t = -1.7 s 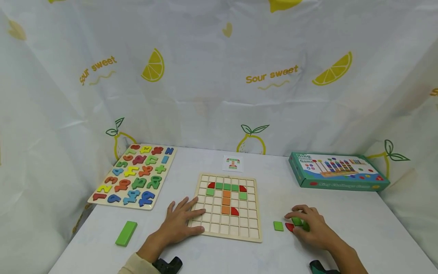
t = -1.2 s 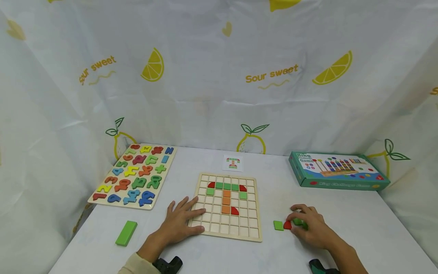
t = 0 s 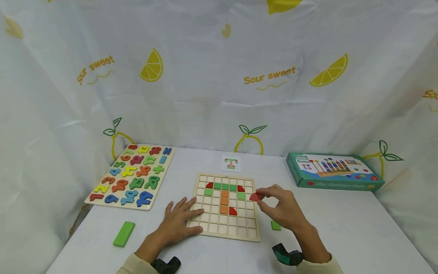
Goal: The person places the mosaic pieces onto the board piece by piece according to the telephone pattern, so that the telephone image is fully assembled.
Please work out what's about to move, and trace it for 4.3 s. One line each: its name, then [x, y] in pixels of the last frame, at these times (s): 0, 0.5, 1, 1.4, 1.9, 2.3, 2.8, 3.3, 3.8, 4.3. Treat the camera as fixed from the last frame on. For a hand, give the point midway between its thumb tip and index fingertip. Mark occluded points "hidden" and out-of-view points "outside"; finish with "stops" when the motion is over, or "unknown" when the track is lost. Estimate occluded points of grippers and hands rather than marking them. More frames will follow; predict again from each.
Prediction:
red quarter-circle piece: [255, 197] [230, 197] [218, 207] [215, 208] stops
right hand: [261, 198] [236, 200] [225, 207] [222, 209] [229, 202] [226, 206] [231, 202] [268, 201] [299, 211] [307, 224]

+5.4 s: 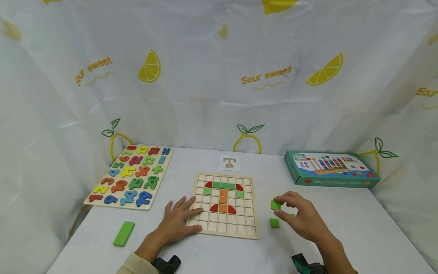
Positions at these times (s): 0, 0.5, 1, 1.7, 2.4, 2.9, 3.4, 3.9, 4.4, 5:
green square tile: [276, 205] [247, 203] [235, 211] [232, 217] stops
green square tile: [293, 215] [293, 215] [293, 215] [293, 215] [293, 215] [293, 215] [293, 215] [293, 217] [292, 213] [274, 203]
right hand: [279, 208] [250, 208] [237, 215] [236, 219] [269, 204] [292, 204] [296, 216] [296, 220] [295, 215] [277, 205]

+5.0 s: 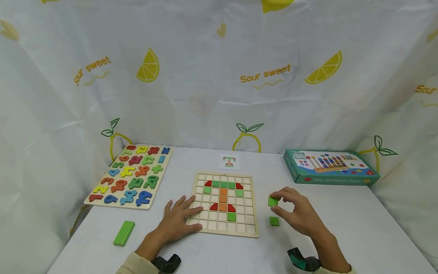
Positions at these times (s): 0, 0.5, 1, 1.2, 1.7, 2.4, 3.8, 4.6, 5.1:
green square tile: [273, 202] [248, 201] [228, 207] [225, 209] [223, 215] stops
green square tile: [274, 221] [274, 221] [274, 221] [274, 221] [274, 221] [274, 221] [274, 221] [273, 212] [256, 203]
right hand: [276, 204] [250, 204] [231, 209] [227, 212] [225, 217] [234, 208] [279, 218] [277, 215] [261, 205]

